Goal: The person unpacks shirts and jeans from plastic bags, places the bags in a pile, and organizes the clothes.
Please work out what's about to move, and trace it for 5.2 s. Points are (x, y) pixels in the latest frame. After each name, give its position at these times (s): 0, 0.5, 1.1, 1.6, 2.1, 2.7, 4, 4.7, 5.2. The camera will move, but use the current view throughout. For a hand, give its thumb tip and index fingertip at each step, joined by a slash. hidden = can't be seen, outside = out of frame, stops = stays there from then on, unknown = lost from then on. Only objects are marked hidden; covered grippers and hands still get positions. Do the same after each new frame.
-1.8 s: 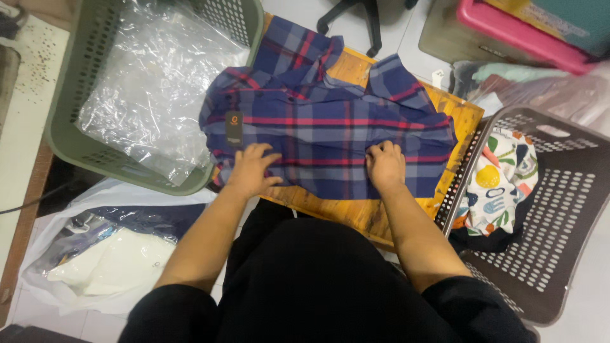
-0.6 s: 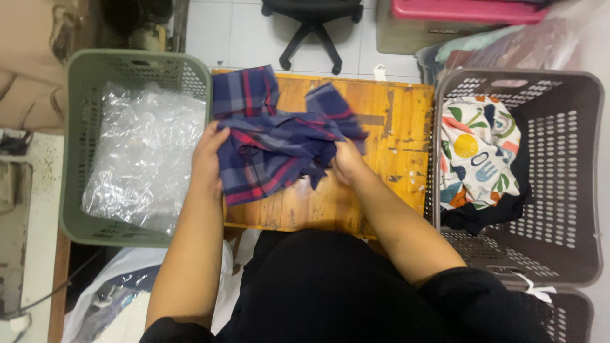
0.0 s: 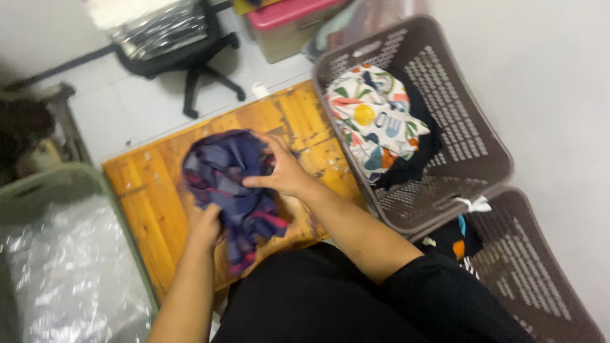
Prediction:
navy and red plaid shirt: (232, 186) (308, 158) (384, 119) (390, 120) stops
folded dark blue jeans: outside outside outside outside outside outside outside outside (97, 271)
clear plastic garment bag: outside outside outside outside outside outside outside outside (91, 265)
left hand: (249, 197)/(232, 167) (294, 180)/(280, 146) (223, 236)/(212, 230) (174, 311)/(158, 306) outside outside outside outside (41, 332)/(52, 314)
right hand: (246, 185)/(254, 133) (317, 163)/(341, 140) (404, 155)/(437, 156) (396, 130)/(404, 125) (204, 229)/(190, 215) (175, 310)/(167, 290) (180, 337)/(176, 322) outside (131, 260)/(136, 255)

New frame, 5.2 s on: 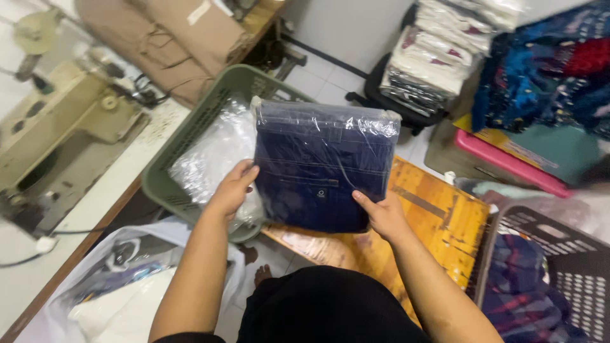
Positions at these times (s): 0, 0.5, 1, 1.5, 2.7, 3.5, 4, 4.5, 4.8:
folded dark blue jeans: (322, 171) (393, 224) (384, 231) (423, 212) (435, 209) (394, 206) (389, 205) (390, 207) (399, 204)
clear plastic garment bag: (324, 166) (395, 225) (385, 229) (423, 212) (435, 209) (394, 206) (389, 205) (390, 207) (399, 204)
white handwritten paper note: hidden (410, 220) (399, 233) (423, 201) (430, 190) hidden hidden hidden hidden
left hand: (258, 167)/(259, 163) (361, 218)/(352, 208) (335, 208)/(344, 222) (358, 273)/(354, 272) (380, 231)/(373, 233) (363, 221)/(352, 217) (353, 248)/(352, 235) (348, 250)/(346, 234) (387, 254)/(396, 236)
right hand: (352, 188)/(354, 188) (394, 259)/(386, 242) (417, 268)/(430, 262) (454, 234)/(468, 222) (451, 247)/(465, 233) (398, 258)/(398, 234) (407, 255)/(412, 244) (420, 255)/(422, 253) (423, 257)/(425, 256)

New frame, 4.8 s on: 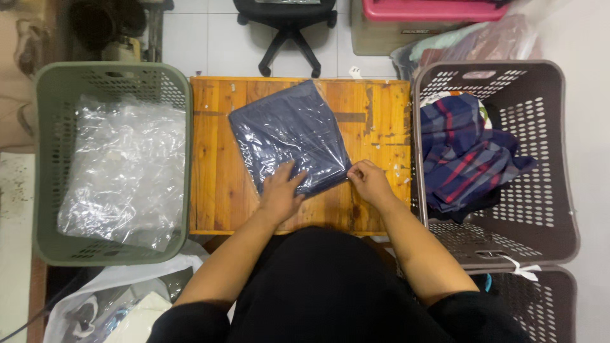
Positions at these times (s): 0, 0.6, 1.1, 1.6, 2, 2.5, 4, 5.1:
left hand: (303, 197)/(306, 174) (334, 174)/(346, 164) (338, 171)/(346, 160) (339, 170)/(346, 159) (341, 169)/(346, 157) (312, 162)/(317, 158) (311, 179)/(325, 167) (298, 191)/(331, 163)
right hand: (349, 176)/(350, 173) (347, 178)/(346, 177) (342, 180)/(342, 179) (345, 177)/(345, 177) (345, 180)/(346, 179) (348, 191)/(348, 187) (319, 179)/(319, 182) (321, 199)/(323, 194)

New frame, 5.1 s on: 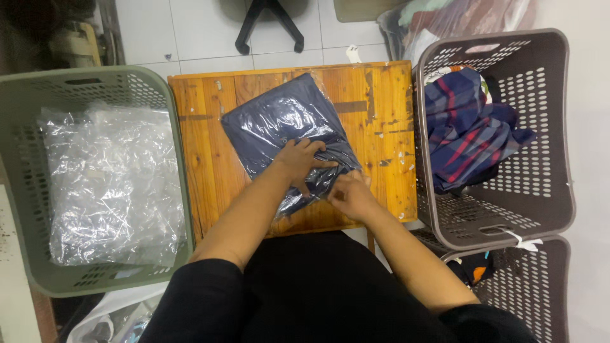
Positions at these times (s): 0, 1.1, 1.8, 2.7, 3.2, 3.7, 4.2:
folded dark blue jeans: (289, 141) (286, 149) (280, 141) (283, 141) (289, 143) (308, 143) (312, 159)
clear plastic garment bag: (289, 141) (288, 149) (283, 142) (286, 145) (291, 145) (309, 146) (315, 161)
left hand: (304, 197)/(335, 164) (274, 208)/(283, 199) (272, 208)/(279, 194) (295, 212)/(288, 200) (294, 207)/(294, 204) (330, 208)/(327, 206) (259, 114)/(253, 135)
right hand: (329, 204)/(331, 198) (284, 210)/(287, 208) (282, 206)/(286, 208) (303, 229)/(308, 226) (308, 180)/(318, 189) (337, 159)/(351, 161) (341, 163)/(345, 163)

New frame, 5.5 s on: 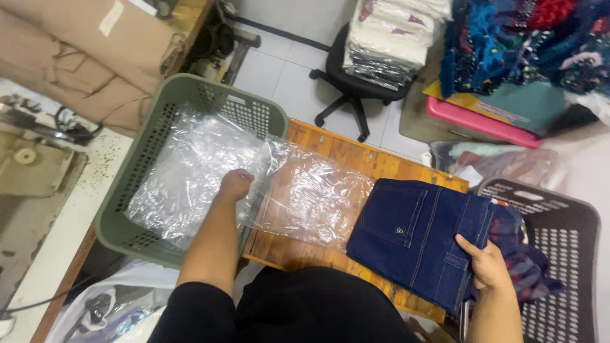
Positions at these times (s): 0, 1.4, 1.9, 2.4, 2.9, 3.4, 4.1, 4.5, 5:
clear plastic garment bag: (303, 193) (171, 168) (182, 182) (196, 196) (225, 186) (231, 195) (238, 201) (244, 200) (255, 206)
white handwritten paper note: hidden (303, 203) (312, 212) (303, 225) (320, 218) (322, 222) (336, 222) (339, 223) (356, 216)
left hand: (252, 177)/(253, 179) (17, 158)/(30, 167) (76, 154)/(89, 155) (198, 165)/(173, 140) (301, 189)/(301, 186) (307, 184)/(309, 186) (284, 195)/(303, 160) (284, 205)/(306, 180) (286, 215)/(312, 178)
right hand: (457, 239)/(457, 231) (293, 223)/(297, 193) (323, 221)/(317, 209) (315, 202)/(314, 202) (331, 189)/(331, 185) (329, 188)/(330, 187) (355, 187)/(357, 186) (359, 189)/(361, 186) (378, 187)/(380, 184)

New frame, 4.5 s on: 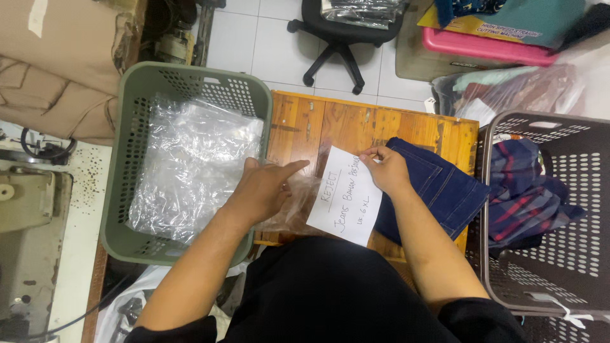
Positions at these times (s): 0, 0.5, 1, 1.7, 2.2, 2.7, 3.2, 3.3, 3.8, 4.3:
clear plastic garment bag: (243, 192) (256, 197) (263, 193) (263, 144) (250, 162) (192, 153) (190, 176) stops
white handwritten paper note: (347, 196) (363, 185) (370, 184) (389, 194) (396, 164) (383, 161) (379, 128) (381, 120) (435, 98) (473, 102)
left hand: (284, 196)/(303, 164) (288, 208)/(308, 164) (282, 181)/(288, 138) (288, 184)/(263, 153) (209, 195)/(184, 208) (158, 206)/(166, 202) (181, 229)/(181, 236) (183, 229)/(159, 242) (238, 212)/(229, 207) (287, 200)/(285, 183)
right hand: (362, 157)/(364, 153) (382, 150)/(384, 146) (397, 155)/(401, 151) (424, 193)/(429, 180) (425, 178)/(427, 173) (412, 172)/(414, 169) (401, 149)/(408, 144) (398, 145)/(408, 140) (460, 136)/(462, 131) (490, 123)/(495, 113)

